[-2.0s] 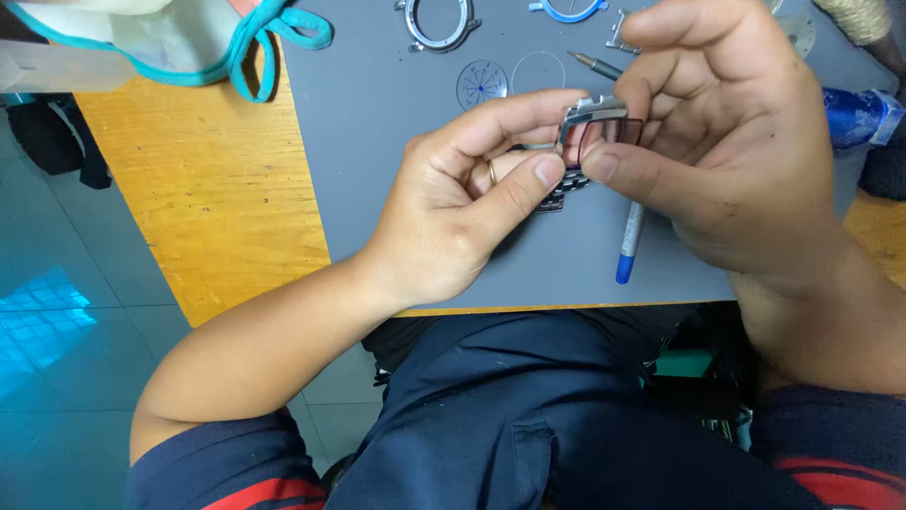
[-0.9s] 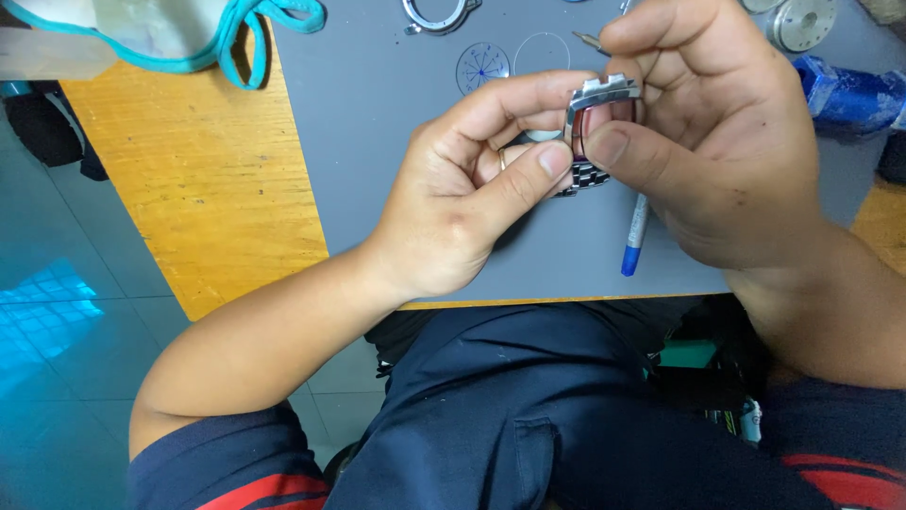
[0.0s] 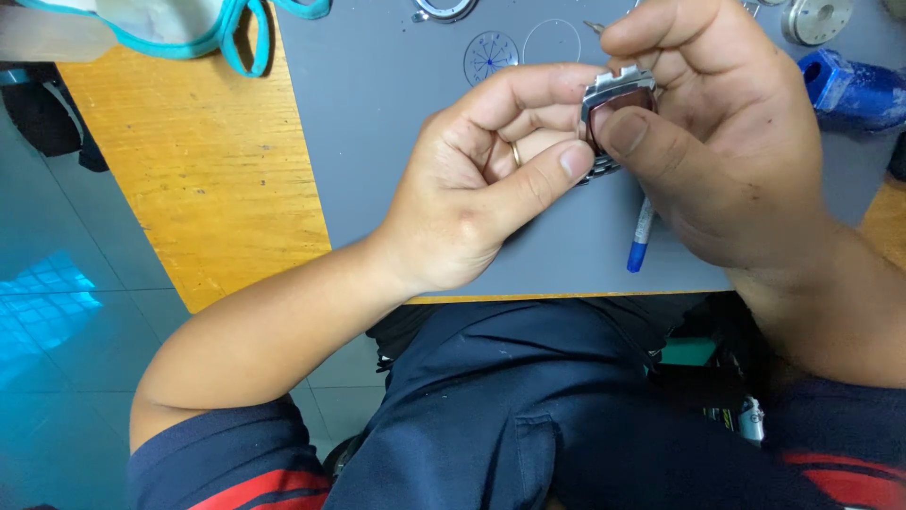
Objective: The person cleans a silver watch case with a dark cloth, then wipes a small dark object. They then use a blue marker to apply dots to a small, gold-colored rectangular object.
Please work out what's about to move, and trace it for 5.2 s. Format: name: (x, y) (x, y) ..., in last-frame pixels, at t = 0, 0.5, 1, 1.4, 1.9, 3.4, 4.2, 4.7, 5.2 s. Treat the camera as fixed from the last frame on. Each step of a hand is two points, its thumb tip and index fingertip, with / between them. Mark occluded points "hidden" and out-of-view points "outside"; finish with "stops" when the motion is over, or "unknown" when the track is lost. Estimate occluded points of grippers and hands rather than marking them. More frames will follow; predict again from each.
silver watch case with metal band: (617, 109) (615, 111) (616, 112) (612, 118) (613, 110) (605, 123) (605, 107) (589, 125) (583, 126)
rectangular watch glass: (621, 118) (618, 119) (617, 120) (612, 126) (613, 120) (601, 132) (603, 114) (587, 136) (581, 136)
left hand: (582, 159)/(597, 83) (581, 153)/(598, 84) (581, 156)/(598, 87) (585, 160)/(597, 86) (580, 155)/(595, 78) (577, 161)/(586, 65) (562, 157)/(580, 59) (579, 162)/(579, 93) (572, 158)/(575, 101)
right hand: (611, 121)/(621, 41) (603, 130)/(624, 46) (602, 133)/(619, 53) (596, 134)/(609, 52) (627, 134)/(650, 28) (628, 152)/(638, 102) (627, 124)/(625, 86) (613, 134)/(620, 120) (604, 149)/(616, 105)

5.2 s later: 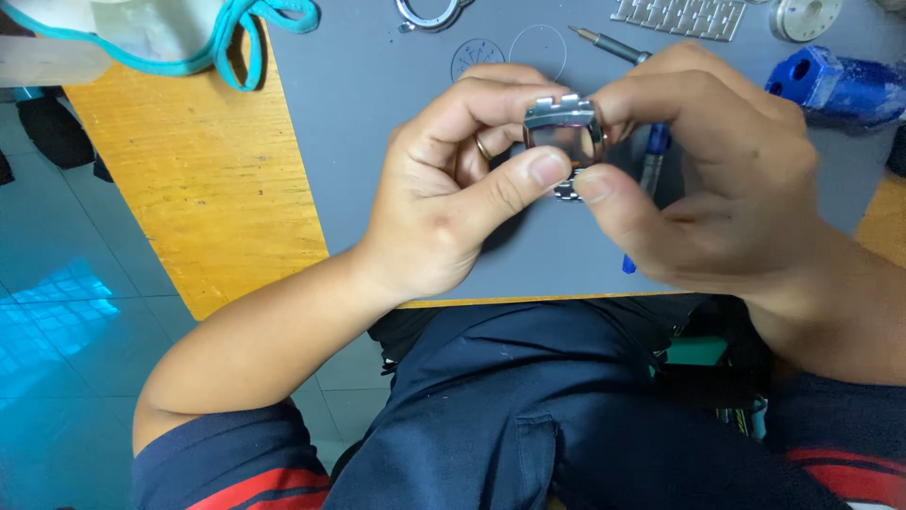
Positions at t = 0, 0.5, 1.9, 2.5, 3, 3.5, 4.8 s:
silver watch case with metal band: (563, 133) (574, 155) (592, 176) (575, 193) (552, 136) (558, 124) (582, 166)
rectangular watch glass: (562, 143) hidden hidden hidden (554, 144) (558, 133) (583, 175)
left hand: (552, 166)/(552, 110) (553, 179)/(561, 109) (571, 195)/(573, 160) (553, 215)/(558, 182) (519, 149)/(526, 128) (546, 172)/(532, 98) (567, 197)/(574, 153)
right hand: (587, 154)/(597, 111) (603, 179)/(615, 158) (636, 175)/(625, 144) (604, 192)/(595, 174) (573, 180)/(573, 132) (579, 163)/(575, 119) (598, 164)/(607, 194)

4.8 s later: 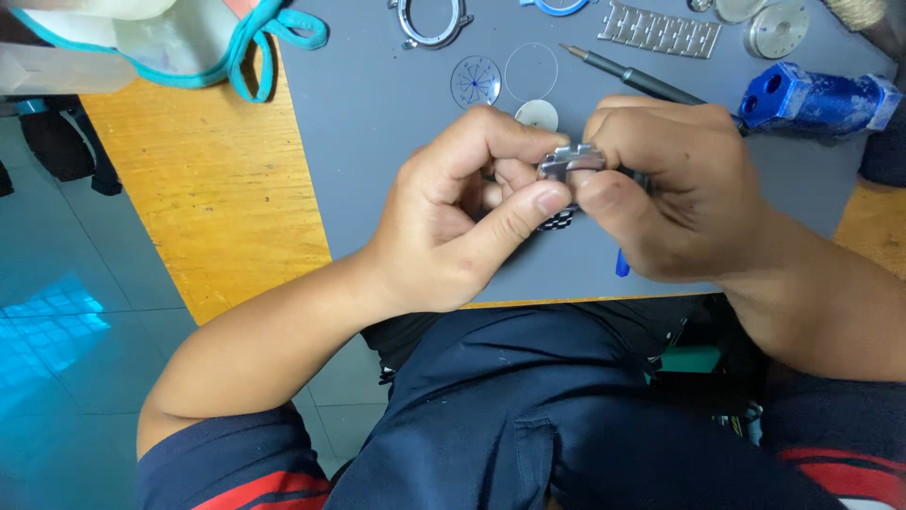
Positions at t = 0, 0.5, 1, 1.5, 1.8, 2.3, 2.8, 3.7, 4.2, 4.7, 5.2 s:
silver watch case with metal band: (572, 167) (576, 153) (587, 154) (592, 185) (593, 180) (580, 182) (585, 160) (582, 165) (575, 132) (582, 117) (581, 117)
dark cleaning cloth: (883, 153) (883, 153) (883, 153) (883, 153) (883, 153) (883, 153) (883, 153) (738, 131) (570, 154) (569, 145) (563, 145)
left hand: (559, 196)/(564, 156) (550, 183)/(559, 125) (555, 195)/(552, 169) (562, 215)/(569, 195) (573, 207)/(573, 186) (565, 196)/(559, 188) (575, 196)/(591, 150) (553, 244)/(574, 219) (541, 195)/(515, 205) (546, 187)/(536, 201) (516, 191)/(539, 180)
right hand: (587, 165)/(596, 194) (558, 182)/(586, 183) (605, 178)/(584, 195) (572, 177)/(648, 198) (585, 166)/(635, 193) (597, 140)/(613, 196) (581, 142)/(636, 183) (817, 147)/(826, 153) (555, 160)/(557, 135) (550, 155)/(567, 146) (531, 171)/(547, 134)

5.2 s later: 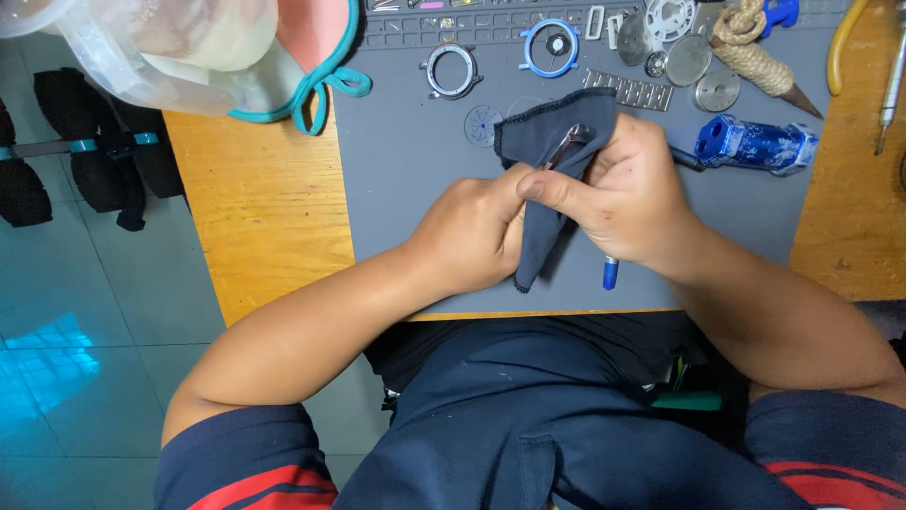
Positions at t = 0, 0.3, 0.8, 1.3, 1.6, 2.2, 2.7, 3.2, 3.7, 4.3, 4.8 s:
silver watch case with metal band: (566, 144) (564, 157) (577, 146) (571, 143) (578, 159) (573, 165) (566, 164) (575, 163) (568, 159) (583, 141) (565, 156)
dark cleaning cloth: (552, 162) (553, 177) (545, 178) (545, 173) (543, 193) (548, 184) (540, 197) (537, 206) (549, 183) (562, 172) (557, 175)
left hand: (517, 204)/(535, 196) (538, 230)/(554, 212) (525, 237)/(523, 210) (517, 229)/(509, 225) (516, 266)/(518, 230) (531, 231)/(532, 213) (515, 250)/(505, 236) (521, 275)/(522, 239) (537, 248)/(530, 228) (495, 231)/(538, 234) (540, 221)/(521, 227)
right hand: (528, 181)/(540, 155) (588, 136)/(581, 204) (544, 170)/(550, 175) (573, 156)/(561, 164) (542, 178)/(563, 184) (527, 198)/(551, 170) (578, 154)/(594, 190) (551, 174)/(579, 191) (541, 197)/(545, 156) (602, 148)/(601, 178) (558, 198)/(566, 171)

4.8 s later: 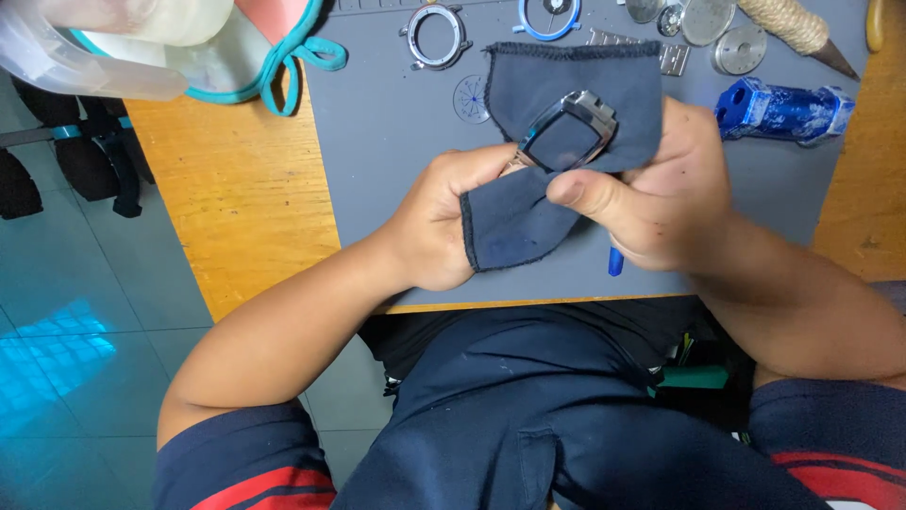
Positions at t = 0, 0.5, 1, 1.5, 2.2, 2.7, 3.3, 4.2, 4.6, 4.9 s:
silver watch case with metal band: (568, 135) (574, 134) (570, 138) (576, 132) hidden hidden (595, 148) (563, 124) (544, 102) (530, 86)
dark cleaning cloth: (559, 159) (576, 174) (581, 174) (568, 157) (556, 164) (558, 164) (583, 153) (691, 48) (513, 131) (665, 21)
rectangular watch glass: (563, 139) (569, 137) hidden hidden hidden hidden hidden (565, 122) (546, 100) (532, 83)
left hand: (540, 212)/(518, 218) (527, 176)/(516, 228) (535, 198)/(516, 235) (502, 190)/(509, 198) (491, 191)/(506, 181) (482, 187)/(472, 206) (508, 180)/(542, 183) (525, 165)/(554, 180) (518, 155)/(518, 180) (485, 124)/(521, 151)
right hand: (560, 184)/(570, 151) (571, 190)/(585, 169) (624, 128)/(674, 172) (594, 113)/(610, 153) (556, 139)/(618, 162) (564, 144)/(617, 161) (560, 187)/(603, 158) (758, 23)/(734, 3) (539, 177)/(533, 121) (684, 68)/(671, 65)

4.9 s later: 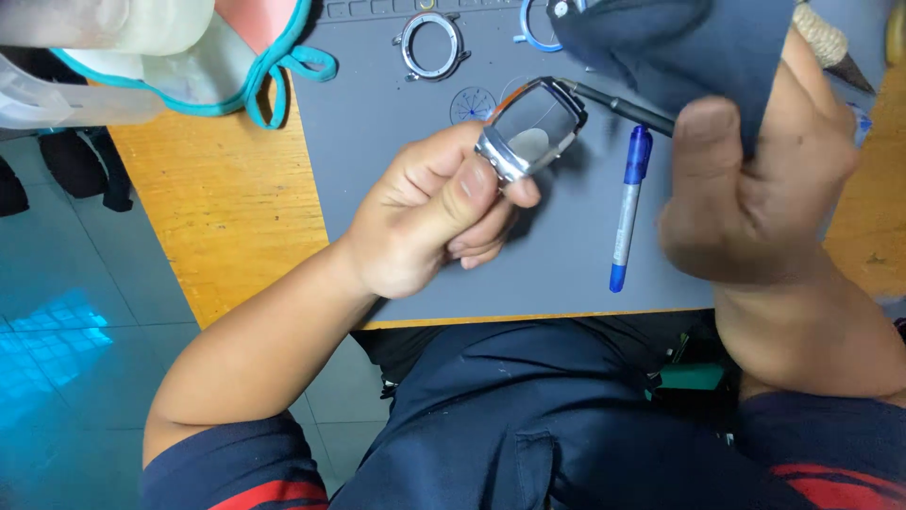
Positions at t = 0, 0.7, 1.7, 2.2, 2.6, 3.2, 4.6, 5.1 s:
silver watch case with metal band: (532, 127) (559, 174) (572, 211) (571, 166) (557, 170) (562, 185) hidden (513, 78)
dark cleaning cloth: (679, 57) (661, 68) (597, 174) (657, 89) (628, 125) (689, 128) (536, 81) hidden
rectangular watch glass: (534, 125) (562, 171) (568, 166) (571, 164) hidden hidden hidden (511, 78)
left hand: (483, 169)/(522, 194) (503, 199)/(524, 243) (538, 215)/(589, 228) (509, 182)/(589, 204) (507, 178)/(580, 189) (513, 173)/(550, 194) (517, 177)/(512, 108) (479, 155)/(463, 59)
right hand: (700, 114)/(683, 98) (701, 117)/(734, 178) (622, 160)/(590, 136) (707, 115)/(642, 63) (690, 149)/(687, 168) (713, 135)/(721, 158) (545, 186)/(533, 120) unknown

